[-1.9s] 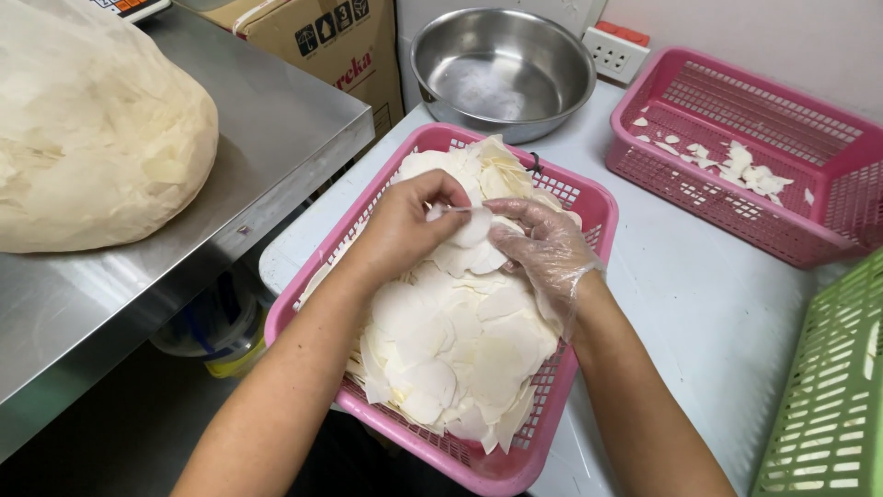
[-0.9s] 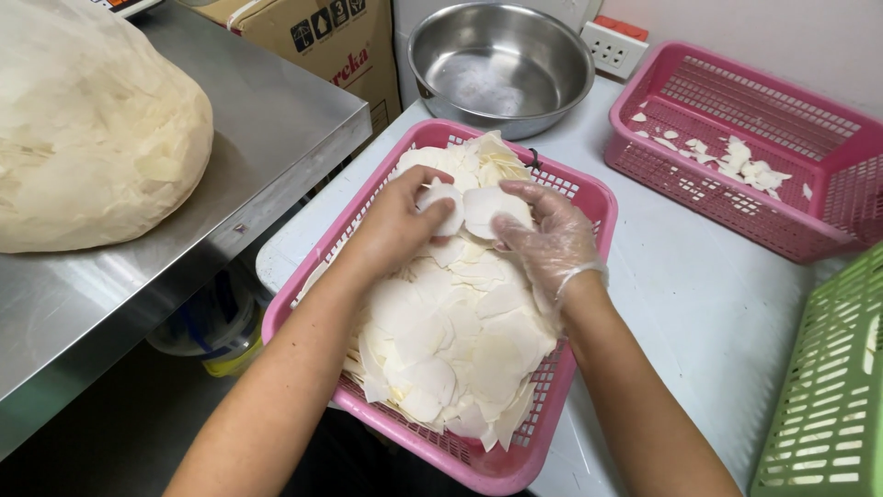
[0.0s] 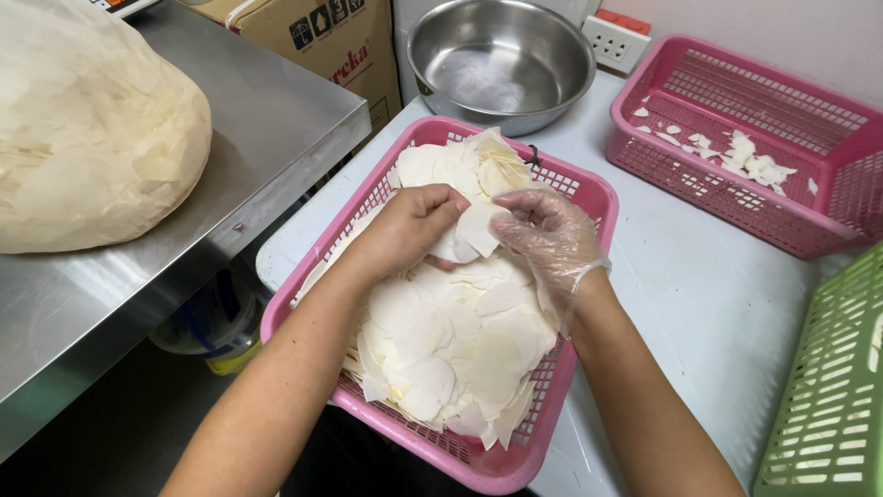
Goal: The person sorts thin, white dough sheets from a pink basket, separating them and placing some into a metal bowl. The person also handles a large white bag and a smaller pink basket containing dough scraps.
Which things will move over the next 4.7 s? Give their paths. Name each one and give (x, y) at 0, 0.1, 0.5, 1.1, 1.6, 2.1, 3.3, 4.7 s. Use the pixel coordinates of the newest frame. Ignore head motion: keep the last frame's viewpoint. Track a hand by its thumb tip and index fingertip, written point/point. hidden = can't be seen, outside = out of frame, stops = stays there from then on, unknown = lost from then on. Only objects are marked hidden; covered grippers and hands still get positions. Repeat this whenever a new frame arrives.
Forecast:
metal bowl: (501, 64) (501, 64) (501, 64) (501, 64) (504, 67) (508, 81) (492, 85) (492, 85)
small stack of white dough sheets: (466, 232) (464, 233) (453, 213) (506, 92) (494, 119) stops
left hand: (464, 203)/(475, 212) (466, 192)/(478, 210) (455, 211)/(452, 192) (499, 90)/(495, 75) (476, 111)/(461, 120) (465, 128)/(465, 111) (433, 200)/(441, 194) (437, 221)/(436, 199)
right hand: (487, 220)/(499, 192) (486, 223)/(498, 196) (513, 202)/(514, 184) (534, 200)/(538, 176) (512, 213)/(513, 188) (550, 200)/(550, 177) (476, 213)/(481, 192) (460, 208)/(458, 191)

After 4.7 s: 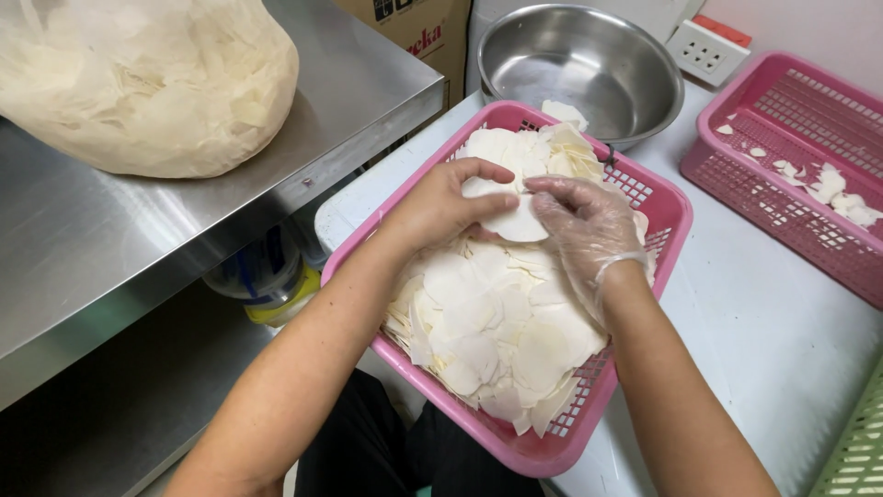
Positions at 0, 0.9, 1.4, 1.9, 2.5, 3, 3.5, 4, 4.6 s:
small pink basket with dough scraps: (817, 173) (817, 173) (817, 173) (817, 173) (817, 173) (817, 173) (817, 173) (839, 177) (816, 180)
bunch of round white dough sheets: (508, 207) (470, 173) (462, 162) (468, 178) (476, 198) (468, 175) stops
left hand: (508, 202)/(507, 181) (447, 175)/(471, 145) (461, 156)/(463, 142) (481, 198)/(481, 181) (473, 221)/(472, 215) (460, 163)/(454, 175) (464, 153)/(458, 171) stops
right hand: (530, 193)/(530, 176) (533, 174)/(538, 155) (515, 187)/(501, 165) (509, 193)/(495, 176) (499, 185)/(488, 176) (706, 114)/(726, 83) (735, 121)/(748, 97) (775, 178)/(779, 187) (737, 178)/(749, 196)

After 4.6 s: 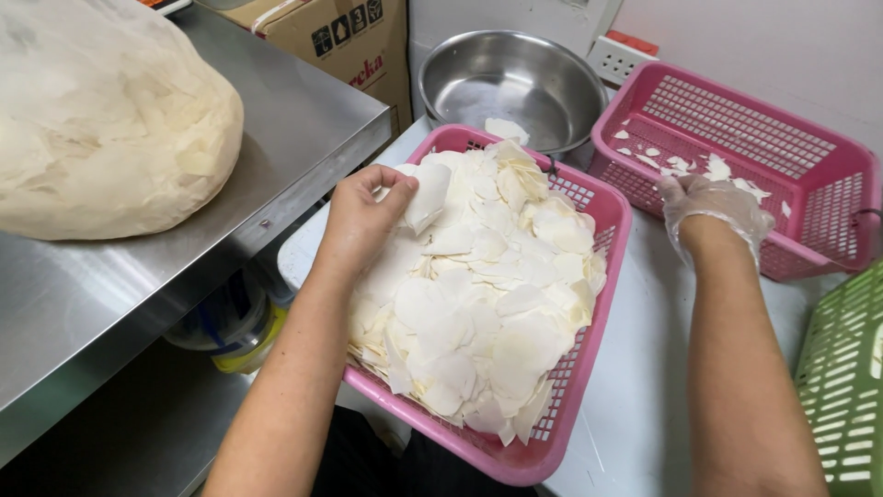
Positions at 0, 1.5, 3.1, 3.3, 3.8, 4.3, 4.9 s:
small pink basket with dough scraps: (734, 167) (728, 169) (728, 169) (751, 170) (758, 162) (729, 162) (729, 162)
bunch of round white dough sheets: (424, 195) (439, 209) (421, 187) (424, 191) (425, 192) (429, 194) (442, 187)
left hand: (414, 179)/(410, 197) (438, 203)/(435, 201) (415, 178)/(409, 189) (418, 182)/(412, 191) (420, 181)/(414, 192) (423, 184)/(418, 193) (443, 195)/(437, 179)
right hand: (667, 174)/(680, 188) (452, 203)/(469, 168) (654, 151)/(717, 162) (650, 168)/(653, 173) (702, 183)/(719, 199) (681, 149)/(730, 135) (453, 176)/(457, 162)

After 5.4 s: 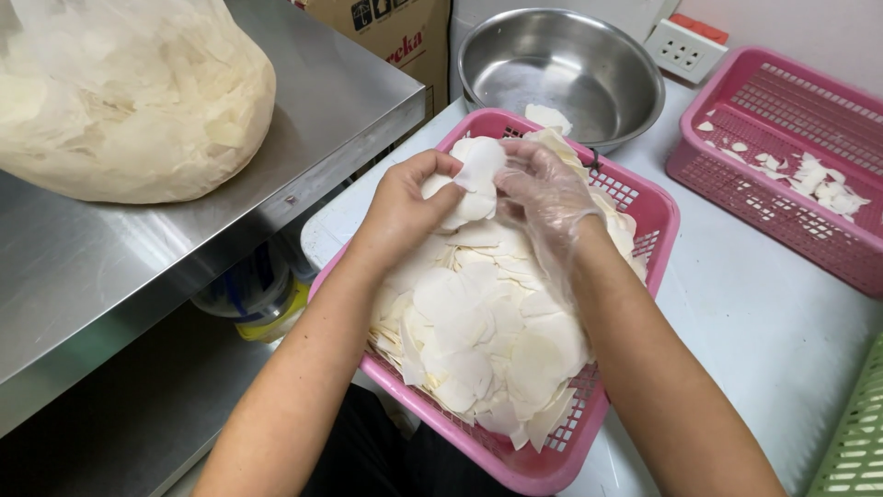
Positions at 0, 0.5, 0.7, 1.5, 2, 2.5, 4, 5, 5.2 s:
bunch of round white dough sheets: (469, 182) (482, 174) (464, 174) (478, 178) (473, 181) (478, 172) (567, 61) (536, 123) (536, 123)
left hand: (458, 187)/(468, 173) (460, 183)/(462, 177) (445, 164)/(445, 163) (475, 200)/(468, 162) (443, 164)/(455, 164) (445, 181)/(458, 175) (433, 165)/(410, 126) (476, 213)/(490, 190) (472, 201)/(484, 196)
right hand: (495, 180)/(495, 155) (501, 175)/(501, 156) (511, 175)/(511, 138) (505, 161)/(499, 170) (474, 184)/(478, 166) (497, 162)/(500, 147) (607, 52)/(608, 72) (507, 215)/(504, 187) (512, 203)/(505, 174)

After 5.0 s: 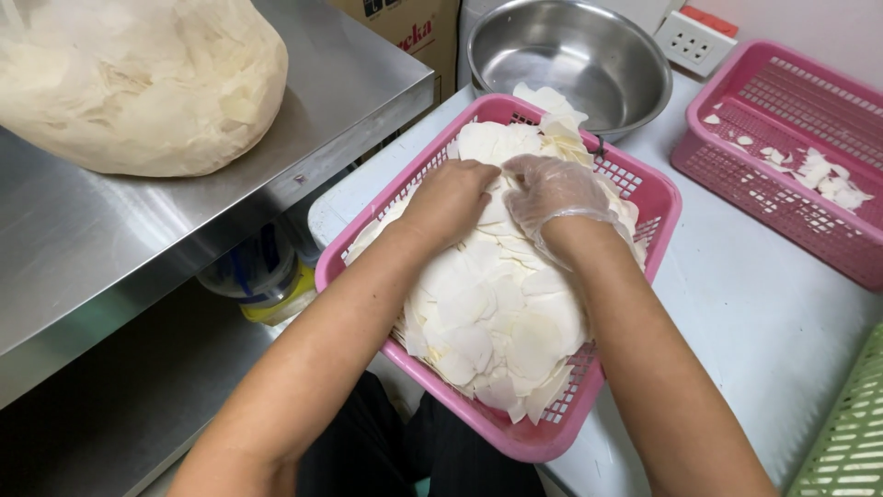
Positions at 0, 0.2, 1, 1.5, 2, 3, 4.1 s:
thin white dough sheets: hidden hidden (480, 183) (452, 152) (454, 147) (439, 143) (437, 137)
left hand: (483, 196)/(497, 173) (479, 183)/(491, 179) (462, 165)/(473, 145) (431, 147)/(446, 141) (457, 152)/(456, 137) (448, 153)/(443, 124) (440, 140)/(435, 125)
right hand: (514, 198)/(511, 170) (519, 186)/(512, 157) (773, 74)/(798, 48) (511, 200)/(518, 175) (508, 147)/(510, 119) (492, 230)/(474, 192) (489, 207)/(485, 195)

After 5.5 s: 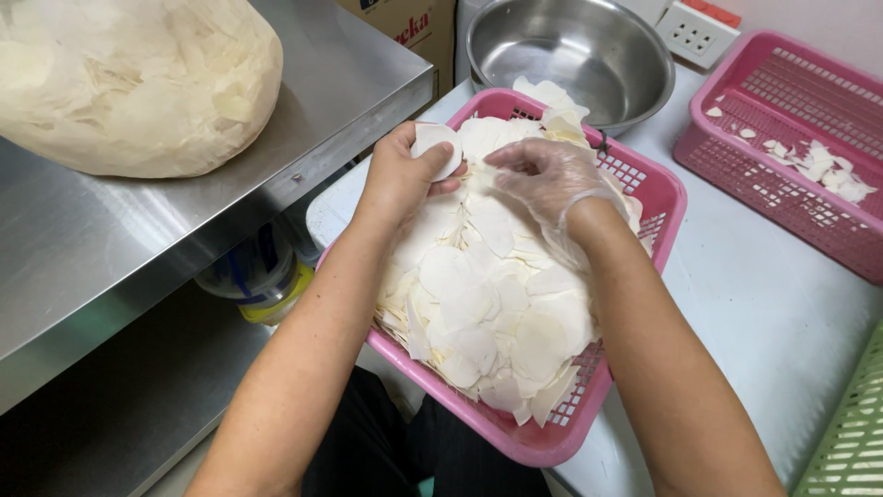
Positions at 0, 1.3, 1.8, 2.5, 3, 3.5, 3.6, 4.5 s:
thin white dough sheets: (436, 148) (431, 141) (453, 172) (491, 233) (503, 177) (483, 174) (479, 167) (484, 180)
left hand: (449, 144)/(447, 134) (449, 145)/(442, 132) (457, 178)/(467, 139) (496, 256)/(498, 227) (486, 174)/(491, 182) (484, 178)/(483, 179) (479, 175)/(479, 173) (474, 169)/(448, 125)
right hand: (491, 186)/(483, 161) (831, 67)/(851, 51) (545, 218)/(541, 188) (553, 181)/(550, 171) (534, 169)/(527, 158) (546, 161)/(546, 151) (629, 129)/(630, 111) (497, 185)/(491, 170)

